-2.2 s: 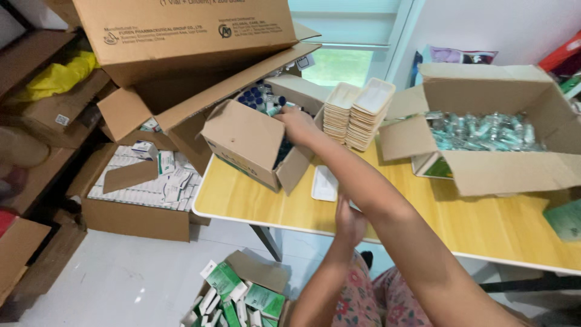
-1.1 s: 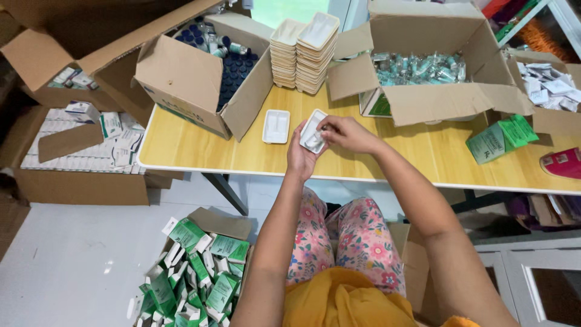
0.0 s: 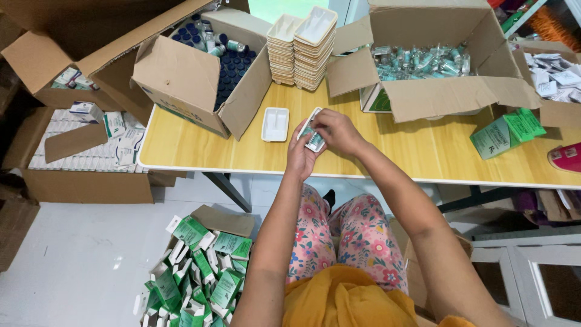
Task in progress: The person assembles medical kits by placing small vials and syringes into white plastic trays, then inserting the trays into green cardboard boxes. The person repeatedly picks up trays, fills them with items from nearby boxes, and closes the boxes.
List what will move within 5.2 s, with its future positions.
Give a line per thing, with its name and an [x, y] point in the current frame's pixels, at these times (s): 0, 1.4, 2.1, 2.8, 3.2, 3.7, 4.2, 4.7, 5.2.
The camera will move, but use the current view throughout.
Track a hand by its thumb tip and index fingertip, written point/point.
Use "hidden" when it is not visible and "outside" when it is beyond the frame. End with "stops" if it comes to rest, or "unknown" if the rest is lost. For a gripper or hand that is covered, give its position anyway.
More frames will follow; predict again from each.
white plastic tray with kit contents: [313, 132] [315, 138] [431, 159] [346, 151] [294, 163] [313, 144] [308, 143] [314, 140] [314, 140]
glass vial with dark blue cap: [307, 135] [313, 137] [432, 153] [339, 155] hidden hidden hidden hidden hidden
clear ampoule with teal label: [316, 141] [321, 144] [440, 163] [350, 160] hidden hidden hidden hidden hidden
folded white paper leaflet: hidden hidden outside [359, 140] [295, 160] [312, 144] [305, 146] stops
left hand: [308, 133]/[307, 119] [309, 140]/[313, 128] [421, 146]/[438, 142] [322, 144]/[344, 136] [288, 168]/[286, 152] [302, 144]/[294, 131] [292, 160]/[284, 148] [213, 262]/[199, 260] [225, 281]/[211, 268]
right hand: [318, 131]/[315, 126] [473, 69]/[477, 62] [570, 82]/outside [368, 132]/[366, 127] [296, 161]/[295, 138] [310, 145]/[313, 131] [318, 136]/[325, 129] [215, 228]/[210, 222] [219, 242]/[212, 237]

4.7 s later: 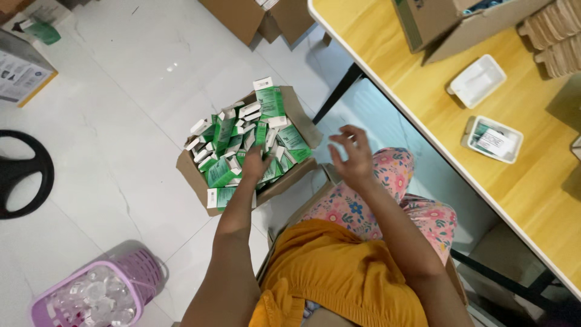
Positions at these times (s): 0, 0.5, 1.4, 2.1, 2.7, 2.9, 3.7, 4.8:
white plastic tray with kit contents: [494, 140] [494, 140] [494, 140] hidden hidden hidden [483, 137] [510, 166]
folded white paper leaflet: [494, 142] [494, 142] hidden hidden hidden hidden [493, 144] [524, 174]
green and white medicine carton: hidden [255, 159] [456, 121] [579, 197] outside outside [448, 111] [487, 162]
left hand: [273, 157]/[261, 145] [268, 178]/[263, 159] [458, 118]/[446, 80] [546, 213]/outside [569, 215]/outside [576, 203]/outside [451, 126]/[448, 86] [461, 169]/[505, 145]
right hand: [330, 145]/[332, 136] [316, 157]/[314, 148] [481, 176]/[499, 154] outside outside [576, 197]/outside [490, 172]/[526, 148] [521, 185]/[543, 167]

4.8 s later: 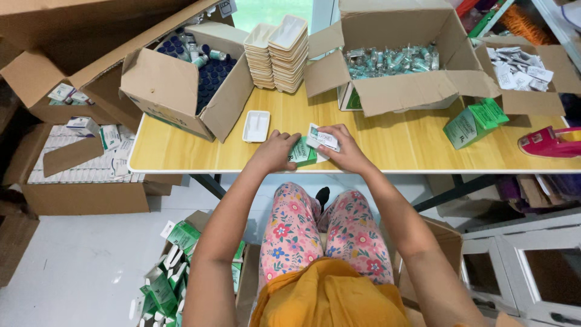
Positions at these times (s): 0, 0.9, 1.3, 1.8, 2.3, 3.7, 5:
white plastic tray with kit contents: [323, 139] [336, 146] [335, 145] [328, 149] [325, 148] hidden hidden
folded white paper leaflet: [326, 139] [336, 148] [335, 147] [329, 151] [324, 149] hidden hidden
left hand: [292, 167]/[298, 135] [292, 172]/[317, 153] [290, 171]/[319, 161] [292, 173]/[322, 167] [292, 173]/[324, 165] [320, 163]/[316, 137] [322, 163]/[307, 132]
right hand: [320, 149]/[319, 131] [333, 159]/[329, 141] [333, 159]/[329, 141] [327, 164]/[319, 148] [333, 145]/[341, 130] [324, 150]/[327, 141] [319, 152]/[314, 148]

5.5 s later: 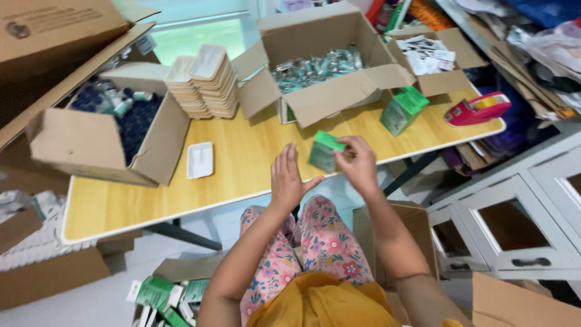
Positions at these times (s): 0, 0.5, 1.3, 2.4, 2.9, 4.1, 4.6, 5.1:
green and white medicine carton: [326, 152] [386, 125] [394, 113] stops
tall stack of white plastic trays: [186, 88] [186, 88] [186, 88] [178, 92] [174, 91] [174, 94] [178, 96] [181, 103]
left hand: [322, 178]/[291, 144] [335, 165]/[319, 141] [331, 160]/[316, 142] [185, 94]/[140, 77] [191, 92]/[145, 79] [192, 95]/[145, 83] [184, 108]/[162, 101] [195, 106]/[160, 102]
right hand: [336, 152]/[339, 141] [381, 132]/[426, 106] [379, 122]/[421, 112] [172, 82]/[171, 76] [174, 82]/[175, 80] [164, 89]/[171, 89] [171, 112]/[174, 109] [177, 116]/[161, 85]

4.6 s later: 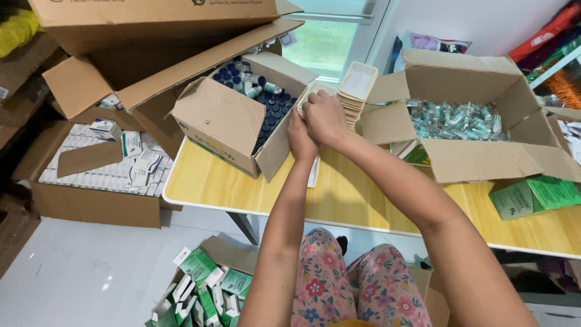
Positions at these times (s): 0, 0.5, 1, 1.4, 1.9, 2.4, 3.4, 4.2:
tall stack of white plastic trays: [313, 102] [312, 109] [312, 107] [312, 116] [334, 165] [342, 174] [361, 179] [364, 192]
left hand: [315, 116]/[298, 101] [328, 118]/[296, 101] [330, 116]/[300, 103] [336, 134]/[291, 108] [325, 166]/[333, 158] [348, 187]/[320, 165] [363, 210]/[334, 171] [382, 225]/[401, 187]
right hand: [306, 117]/[308, 114] [310, 122]/[302, 85] [311, 121]/[304, 87] [314, 127]/[298, 84] [344, 205]/[355, 180] [373, 197]/[392, 171] [376, 200]/[388, 184] [381, 221]/[389, 207]

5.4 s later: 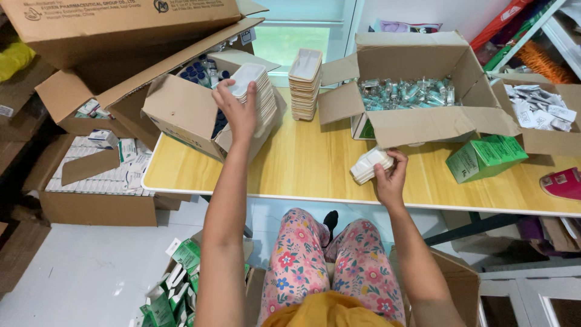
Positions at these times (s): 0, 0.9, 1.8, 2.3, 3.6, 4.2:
empty white plastic tray: hidden hidden hidden hidden [290, 177] [331, 157]
tall stack of white plastic trays: [253, 95] [275, 88] [282, 91] stops
short stack of white plastic trays: [371, 164] [371, 165] [373, 163] [369, 161] [331, 158] hidden
left hand: [254, 83]/[232, 79] [286, 87]/[267, 88] [296, 108]/[279, 89] [246, 170]/[237, 162] [287, 201]/[278, 191] [320, 165]/[312, 141]
right hand: [378, 165]/[390, 153] [378, 164]/[391, 153] [379, 162]/[392, 152] [381, 156]/[386, 150] [349, 150]/[352, 140] [337, 169]/[341, 157]

